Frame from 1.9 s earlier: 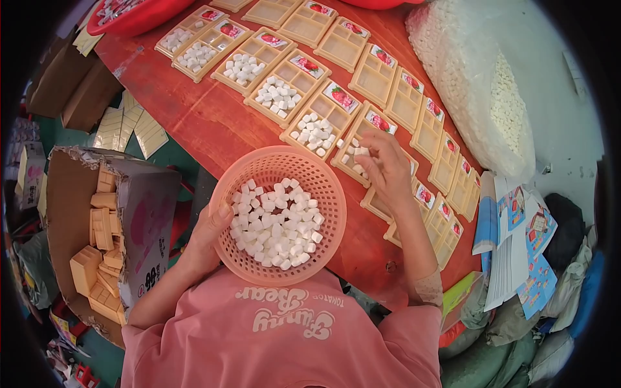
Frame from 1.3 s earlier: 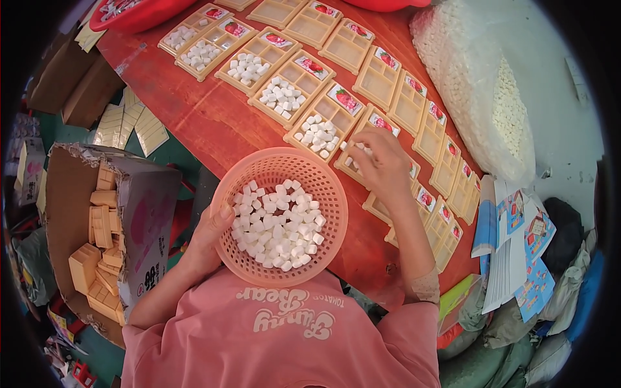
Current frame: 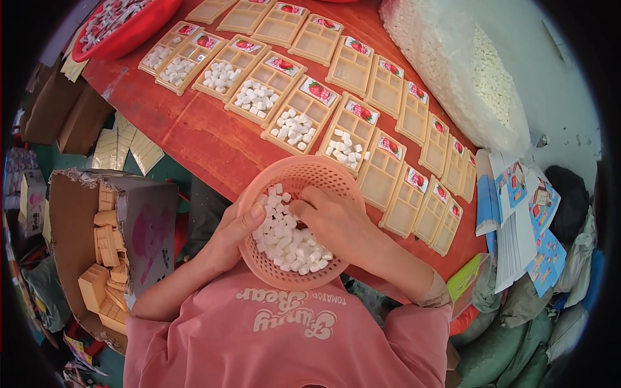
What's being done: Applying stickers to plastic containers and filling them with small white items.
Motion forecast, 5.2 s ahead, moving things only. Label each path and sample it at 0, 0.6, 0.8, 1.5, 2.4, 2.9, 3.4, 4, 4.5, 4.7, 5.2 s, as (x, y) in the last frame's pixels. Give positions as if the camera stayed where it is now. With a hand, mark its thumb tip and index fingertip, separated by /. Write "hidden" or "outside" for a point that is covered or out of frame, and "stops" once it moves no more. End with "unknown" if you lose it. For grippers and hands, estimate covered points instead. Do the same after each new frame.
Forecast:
pink plastic basket: (302, 222) (289, 214) (284, 213) (282, 215) (324, 208) (322, 215) (290, 207) (293, 210) (296, 214) (317, 227) (311, 233)
handful of small white pieces: hidden hidden hidden hidden (299, 215) hidden hidden hidden (380, 187) stops
left hand: (259, 205)/(276, 186) (239, 195)/(263, 184) (235, 196)/(260, 185) (229, 199)/(254, 189) (282, 180)/(301, 171) (284, 189)/(301, 178) (228, 195)/(250, 177) unknown
right hand: (308, 221)/(298, 206) (354, 145)/(350, 136) (350, 147)/(348, 136) (372, 158)/(374, 149) (293, 239)/(304, 191) (313, 216)/(315, 206) (359, 187)/(366, 181) (363, 198)/(359, 171) (397, 187)/(392, 156) (377, 227)/(372, 201) (383, 195)/(382, 191)

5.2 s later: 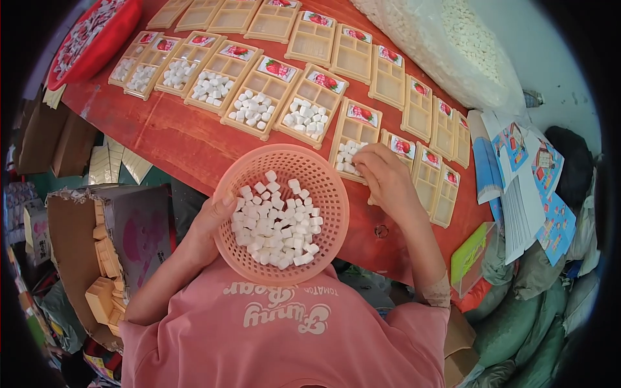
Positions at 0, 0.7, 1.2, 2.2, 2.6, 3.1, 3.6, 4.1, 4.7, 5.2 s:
pink plastic basket: (281, 214) (301, 221) (307, 221) (311, 221) (311, 222) (311, 222) (311, 222) (316, 223) (319, 239) (329, 231)
handful of small white pieces: hidden hidden (300, 221) (373, 191) (394, 182) stops
left hand: (227, 189)/(255, 180) (261, 192)/(282, 184) (269, 186)/(290, 185) (266, 193)/(285, 188) unknown
right hand: (362, 167)/(361, 162) (282, 253)/(277, 200) (292, 236)/(284, 215) (382, 185)/(382, 169) (417, 176)/(413, 160) (391, 205)/(395, 197) (409, 187)/(414, 177) (410, 187)/(410, 177) (302, 272)/(305, 233) (314, 240)/(310, 227)

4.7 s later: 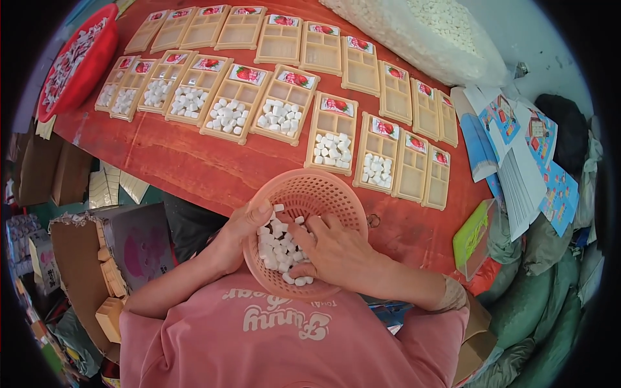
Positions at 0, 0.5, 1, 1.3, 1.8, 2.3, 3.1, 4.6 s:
pink plastic basket: (305, 234) (313, 224) (329, 226) (326, 224) (326, 226) (340, 225) (361, 224) (351, 224)
handful of small white pieces: hidden (296, 233) (414, 172) (404, 178) (412, 179) stops
left hand: (264, 200)/(288, 200) (277, 195)/(297, 193) (291, 193)/(307, 191) stops
right hand: (294, 270)/(294, 230) (302, 236)/(296, 223) (411, 176)/(410, 162) (408, 179)/(407, 163) (421, 180)/(418, 169) (402, 185)/(406, 181) (350, 247)/(347, 235) (415, 161)/(416, 156)

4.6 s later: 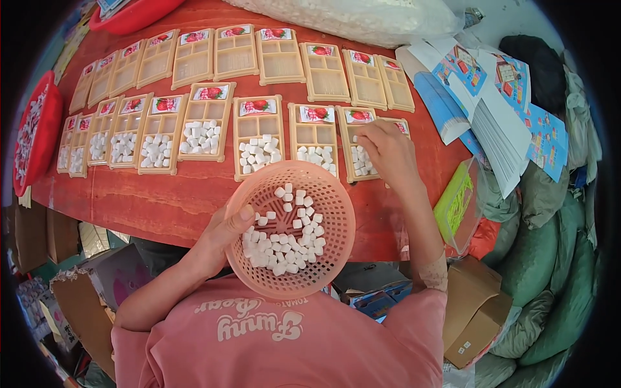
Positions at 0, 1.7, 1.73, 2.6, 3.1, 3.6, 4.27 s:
pink plastic basket: (290, 230) (305, 193) (308, 193) (294, 191) (286, 202) (212, 215) (186, 214)
handful of small white pieces: hidden (277, 197) (281, 196) (405, 159) stops
left hand: (248, 205)/(269, 193) (255, 169)/(275, 156) (257, 168)/(278, 156) (237, 164)/(263, 164) (225, 181)/(253, 178) (140, 210)/(172, 191) (119, 220)/(146, 199)
right hand: (364, 138)/(364, 133) (284, 223)/(275, 206) (282, 220)/(273, 203) (401, 167)/(403, 149) (413, 168)/(412, 158) (411, 197)/(412, 191) (413, 164)/(412, 158)

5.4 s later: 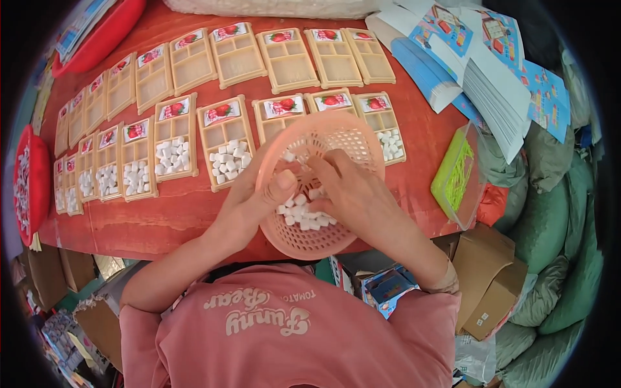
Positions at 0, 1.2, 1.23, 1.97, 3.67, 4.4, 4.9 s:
pink plastic basket: (320, 185) (224, 196) (217, 198) (136, 234) (123, 246) stops
left hand: (282, 170)/(286, 141) (149, 206)/(181, 182) (143, 209)/(174, 185) (95, 265)/(108, 232) (96, 276)/(104, 249) unknown
right hand: (322, 200)/(316, 165) (391, 143)/(390, 132) (393, 143)/(392, 133) (401, 129)/(403, 123) outside outside outside

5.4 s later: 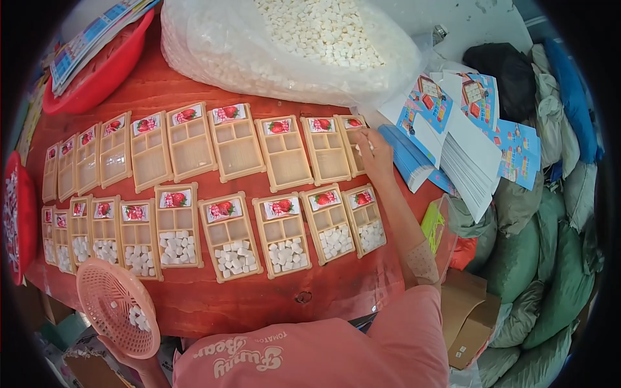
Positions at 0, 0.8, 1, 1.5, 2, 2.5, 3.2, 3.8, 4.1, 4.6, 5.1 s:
handful of small white pieces: hidden hidden hidden hidden hidden (316, 51) (339, 148) (323, 164) (324, 168) (329, 162) (329, 162)
right hand: (360, 134)/(359, 133) (355, 148)/(353, 136) (353, 148)/(350, 133) (429, 112)/(411, 95) (303, 59)/(312, 40) (314, 46)/(313, 45) (330, 121)/(329, 122) (319, 168)/(321, 159) (324, 166)/(323, 159) (354, 165)/(352, 156) (347, 180)/(347, 175)

